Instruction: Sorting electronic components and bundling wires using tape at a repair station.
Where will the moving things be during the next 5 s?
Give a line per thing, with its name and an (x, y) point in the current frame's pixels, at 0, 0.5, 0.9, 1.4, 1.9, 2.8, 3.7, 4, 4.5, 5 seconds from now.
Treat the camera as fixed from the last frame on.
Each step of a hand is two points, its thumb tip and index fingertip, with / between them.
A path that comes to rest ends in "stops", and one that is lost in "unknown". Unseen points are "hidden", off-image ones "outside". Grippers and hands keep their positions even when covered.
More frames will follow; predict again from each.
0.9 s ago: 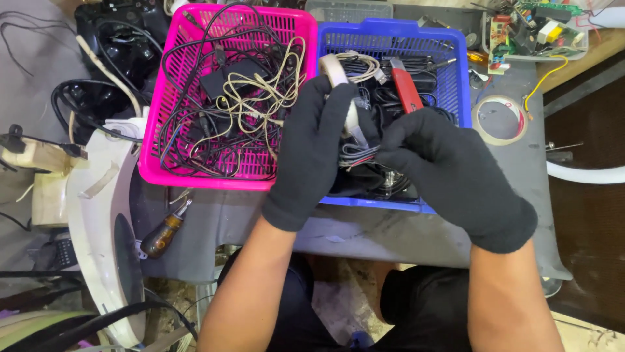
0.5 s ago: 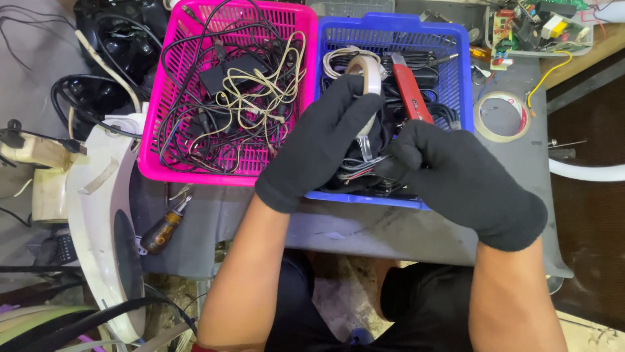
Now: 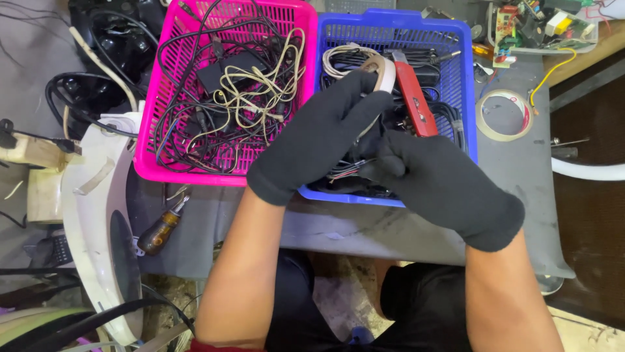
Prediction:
roll of clear tape: (377, 90) (383, 75) (395, 82) (380, 63) (365, 79) (402, 100) (389, 134) (388, 140) (401, 145) (392, 157)
small bundle of grey wires: (352, 169) (355, 168) (358, 167) (361, 166) (365, 162) hidden (433, 79) (418, 91) (415, 96) (407, 109)
left hand: (385, 100)/(389, 106) (402, 99)/(391, 104) (413, 128)/(411, 116) (385, 87)/(381, 105) (372, 74)/(385, 63) (446, 159)/(410, 146) (345, 173)/(379, 157) (329, 157)/(372, 146) (423, 130)/(417, 96) (404, 124)/(401, 108)
right hand: (376, 169)/(410, 174) (378, 158)/(409, 161) (404, 144)/(402, 154) (378, 158)/(355, 135) (385, 157)/(398, 164) (409, 157)/(408, 162) (457, 108)/(466, 111) (454, 106)/(456, 124) (440, 108)/(465, 51) (436, 115)/(420, 99)

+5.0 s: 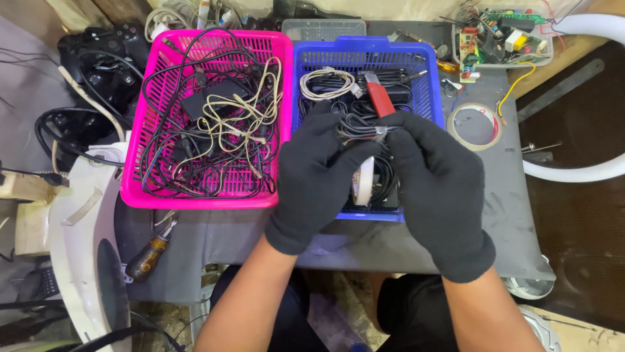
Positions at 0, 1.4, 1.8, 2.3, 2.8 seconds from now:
roll of clear tape: (364, 174) (353, 127) (328, 112) (333, 121) (375, 164)
small bundle of grey wires: (373, 130) (349, 168) (345, 179) (369, 140) (396, 96)
left hand: (373, 144)/(369, 129) (355, 129)/(360, 150) (336, 104)/(355, 120) (360, 167)/(387, 172) (343, 202)/(372, 190)
right hand: (398, 135)/(384, 121) (379, 160)/(362, 140) (376, 171)/(381, 176) (391, 174)/(374, 161) (421, 110)/(448, 133)

